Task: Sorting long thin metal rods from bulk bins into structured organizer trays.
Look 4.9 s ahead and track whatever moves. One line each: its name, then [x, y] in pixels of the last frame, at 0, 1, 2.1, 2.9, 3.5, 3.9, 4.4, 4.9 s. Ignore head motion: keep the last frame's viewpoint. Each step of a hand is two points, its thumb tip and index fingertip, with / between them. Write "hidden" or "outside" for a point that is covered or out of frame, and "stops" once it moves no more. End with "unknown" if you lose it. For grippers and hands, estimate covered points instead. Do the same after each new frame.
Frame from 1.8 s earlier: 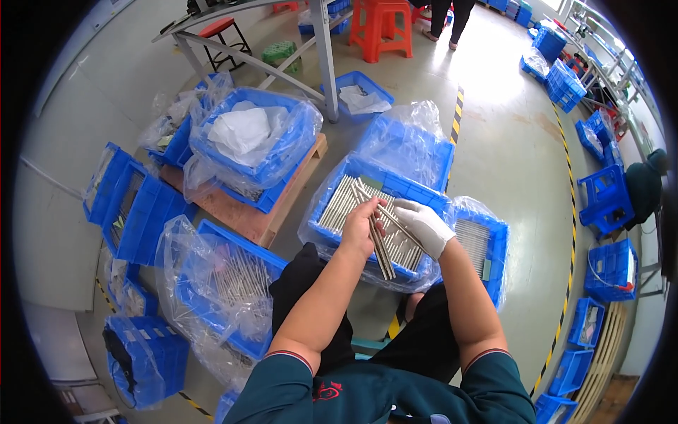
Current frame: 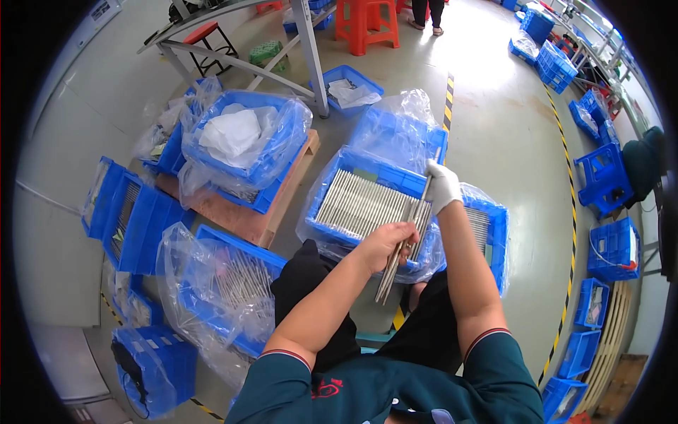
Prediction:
bundle of thin metal rods: [400, 246] [369, 210] [371, 208] [342, 206] hidden hidden hidden hidden
left hand: [410, 221]/[412, 236] [367, 189]/[379, 200] [436, 234]/[433, 237] [405, 217]/[408, 225] [408, 220]/[410, 229] stops
right hand: [427, 164]/[426, 174] [391, 202]/[390, 217] [389, 216]/[392, 206] [350, 197]/[351, 197] [346, 203]/[348, 203] [347, 211]/[347, 210] [355, 215]/[357, 216] [360, 195]/[359, 191]

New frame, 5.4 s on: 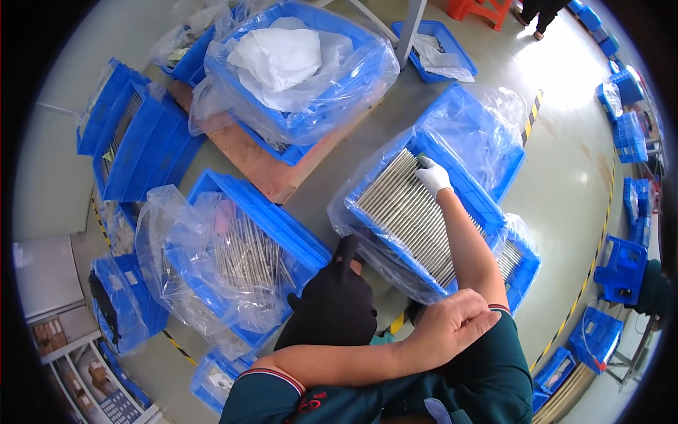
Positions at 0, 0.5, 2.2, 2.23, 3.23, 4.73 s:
bundle of thin metal rods: hidden hidden [458, 312] [457, 311] [466, 313] [498, 253]
left hand: [494, 316]/[485, 319] [485, 297]/[483, 308] [484, 275]/[478, 290] [484, 275]/[477, 290] [487, 278]/[483, 290] [451, 197]/[458, 193]
right hand: [419, 170]/[421, 157] [517, 231]/[518, 224] [466, 323]/[469, 320] [466, 323]/[468, 320] [465, 326]/[467, 320] [481, 275]/[481, 273]

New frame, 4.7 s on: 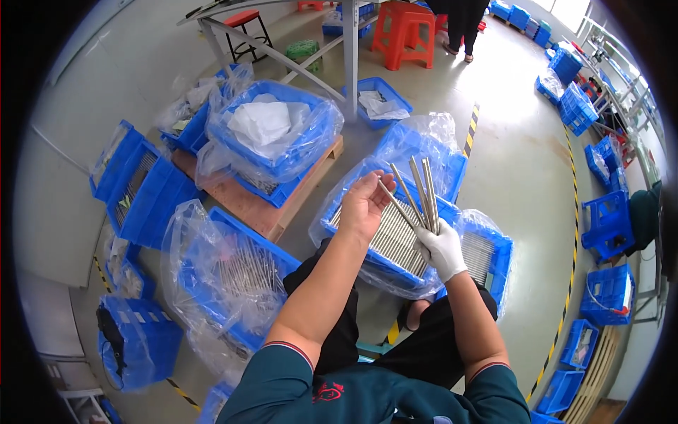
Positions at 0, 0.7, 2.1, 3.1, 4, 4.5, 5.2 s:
bundle of thin metal rods: [426, 207] [426, 208] [461, 201] [428, 206] [414, 207] [418, 206] [417, 212]
left hand: [373, 176]/[379, 174] [396, 194]/[405, 191] [429, 233]/[435, 248] [428, 247]/[430, 253] [382, 187]/[394, 189] [397, 197]/[407, 199] [400, 205]/[405, 216]
right hand: [419, 227]/[421, 228] [419, 218]/[418, 222] [450, 197]/[452, 206] [414, 213]/[415, 210] [416, 221]/[417, 224] [415, 219]/[414, 220] [425, 206]/[424, 213]

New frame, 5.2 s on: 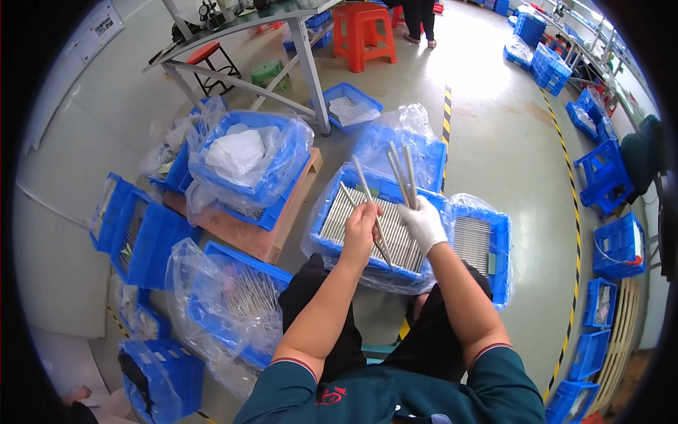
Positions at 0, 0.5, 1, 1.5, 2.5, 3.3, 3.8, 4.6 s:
bundle of thin metal rods: [392, 209] [437, 213] [411, 218] [399, 218] [365, 215] [384, 214] [412, 244] [394, 236]
left hand: [373, 206]/[381, 216] [410, 245]/[411, 261] [391, 221]/[400, 238] [398, 228]/[406, 242] [330, 187]/[346, 187] [372, 205]/[382, 210] [413, 243]/[413, 256] [391, 220]/[402, 232]
right hand: [399, 202]/[400, 208] [449, 166]/[449, 179] [404, 208]/[409, 216] [393, 208]/[395, 212] [390, 222]/[393, 230] [392, 207]/[390, 213] [435, 169]/[431, 184] [389, 208]/[390, 214]

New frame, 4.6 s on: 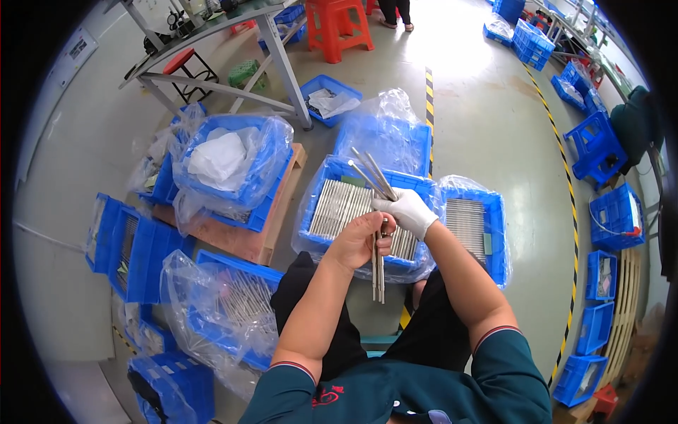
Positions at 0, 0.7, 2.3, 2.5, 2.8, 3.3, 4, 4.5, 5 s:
bundle of thin metal rods: [381, 228] [352, 219] [386, 230] [386, 232] [384, 253] [378, 242] [347, 220] [361, 225] [365, 229]
left hand: [376, 212]/[390, 223] [324, 188]/[340, 189] [385, 212]/[395, 227] [387, 218]/[395, 233] [393, 226]/[400, 240] [376, 214]/[389, 228] [323, 189]/[339, 187] [354, 197]/[368, 194] [364, 203]/[375, 210]
right hand: [375, 200]/[377, 205] [382, 212]/[382, 222] [386, 185]/[389, 196] [388, 181]/[390, 192] [451, 145]/[450, 160] [372, 203]/[381, 208] [382, 216]/[382, 224] [374, 208]/[366, 194] [382, 201]/[377, 201]

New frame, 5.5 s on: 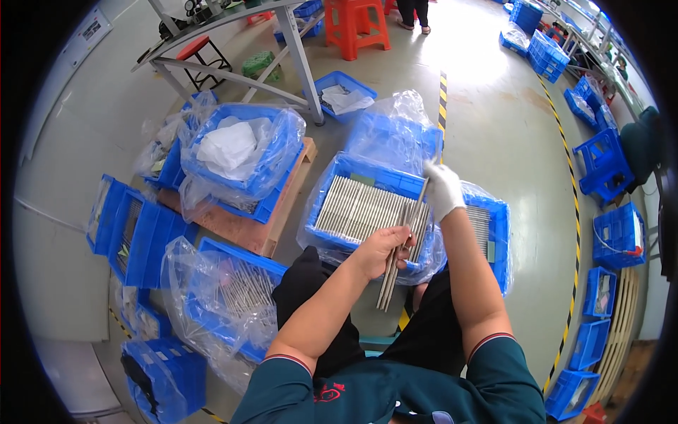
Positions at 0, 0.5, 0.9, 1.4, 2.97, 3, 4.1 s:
bundle of thin metal rods: [397, 252] [384, 238] [385, 236] [359, 219] [368, 225] [368, 224] [389, 237]
left hand: [403, 224]/[409, 240] [381, 206]/[395, 220] [380, 209]/[393, 219] [343, 188]/[357, 191] [370, 199]/[381, 205] [372, 200]/[383, 207] [385, 209]/[397, 220]
right hand: [428, 166]/[425, 177] [395, 193]/[400, 206] [384, 203]/[388, 206] [399, 206]/[393, 207] [377, 212]/[376, 223] [378, 212]/[376, 222] [398, 191]/[403, 208]

